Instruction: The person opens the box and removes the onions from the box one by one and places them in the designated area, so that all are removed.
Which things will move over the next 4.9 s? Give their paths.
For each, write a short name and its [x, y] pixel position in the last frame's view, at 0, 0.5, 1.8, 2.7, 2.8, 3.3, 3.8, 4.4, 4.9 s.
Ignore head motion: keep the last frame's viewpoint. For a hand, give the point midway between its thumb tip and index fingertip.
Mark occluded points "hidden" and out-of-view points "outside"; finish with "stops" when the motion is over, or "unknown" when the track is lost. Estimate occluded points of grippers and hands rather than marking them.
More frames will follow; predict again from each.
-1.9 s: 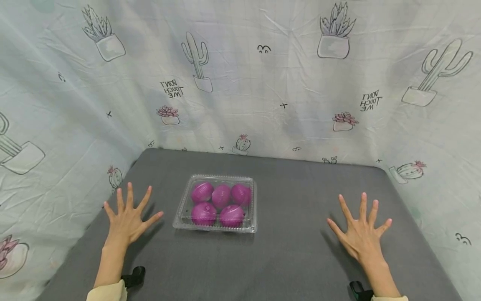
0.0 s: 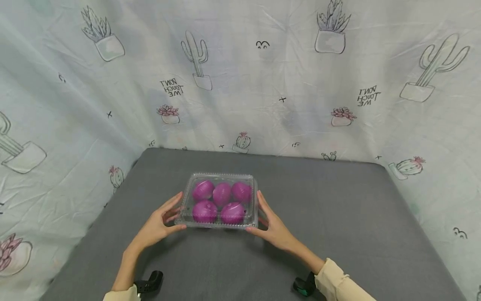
right hand: [251, 211] [247, 212] [249, 210] [247, 219] [247, 219] [248, 218] [249, 217] [257, 214] [256, 191]

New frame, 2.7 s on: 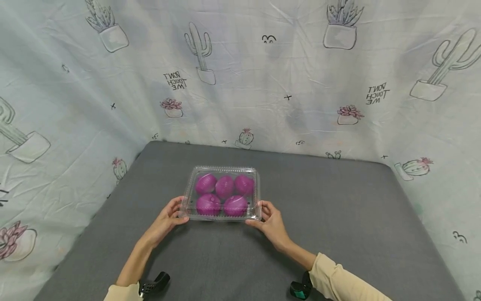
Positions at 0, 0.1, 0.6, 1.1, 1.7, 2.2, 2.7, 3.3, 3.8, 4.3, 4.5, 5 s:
clear plastic clamshell box: [222, 194] [222, 194] [222, 192] [223, 192] [222, 191] [221, 189] [221, 179] [219, 180] [218, 188] stops
left hand: [184, 209] [184, 210] [181, 207] [182, 204] [183, 204] [184, 208] [182, 209] [177, 214] stops
right hand: [248, 216] [248, 216] [249, 215] [249, 214] [258, 211] [258, 189] [254, 143] [250, 138] [249, 152] [250, 151] [248, 159] [249, 186]

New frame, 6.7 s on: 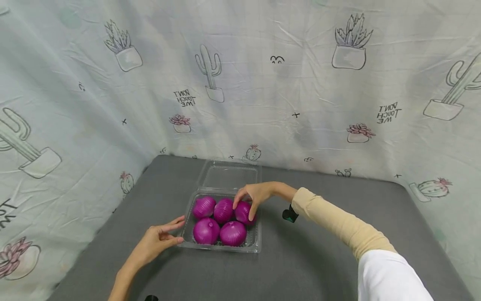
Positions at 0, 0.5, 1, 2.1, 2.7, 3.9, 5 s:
purple onion: [245, 212] [244, 209] [259, 207] [287, 231] [288, 234] [292, 210] [279, 179]
right hand: [239, 216] [238, 217] [252, 208] [281, 229] [280, 239] [286, 213] [274, 179]

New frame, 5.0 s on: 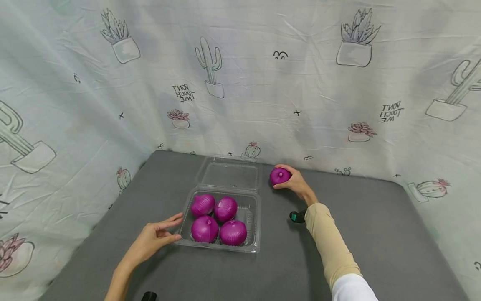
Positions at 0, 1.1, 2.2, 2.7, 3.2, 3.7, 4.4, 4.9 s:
right hand: [273, 178] [272, 174] [276, 176] [276, 176] [279, 176] [281, 176] [292, 178] [287, 191]

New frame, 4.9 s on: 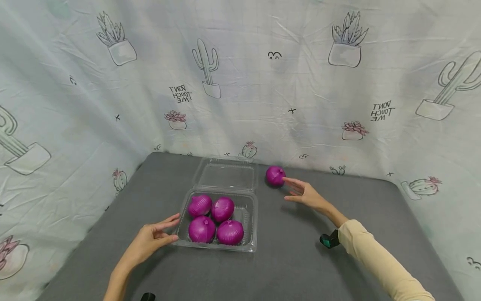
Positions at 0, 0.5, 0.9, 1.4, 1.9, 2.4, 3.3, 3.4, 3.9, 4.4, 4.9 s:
purple onion: [230, 232] [230, 232] [230, 232] [230, 232] [233, 232] [236, 228] [257, 211] [260, 211] [280, 216] [292, 225] [296, 231]
right hand: [283, 190] [265, 211] [251, 224] [229, 220] [225, 236] [225, 234] [245, 218] [248, 216] [266, 221] [281, 234] [290, 235]

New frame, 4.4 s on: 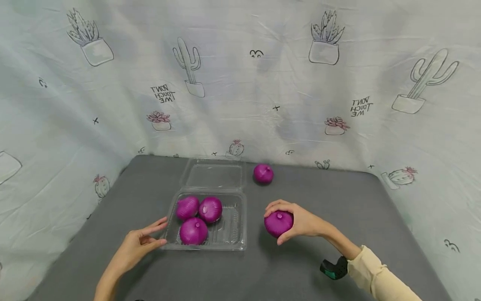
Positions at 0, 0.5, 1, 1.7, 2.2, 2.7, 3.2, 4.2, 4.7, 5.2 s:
purple onion: [279, 222] [284, 227] [292, 229] [292, 198] [292, 180] [287, 178] [285, 177] [286, 174] stops
right hand: [268, 232] [278, 232] [286, 234] [287, 202] [287, 182] [281, 178] [280, 178] [284, 175] [285, 175] [288, 175]

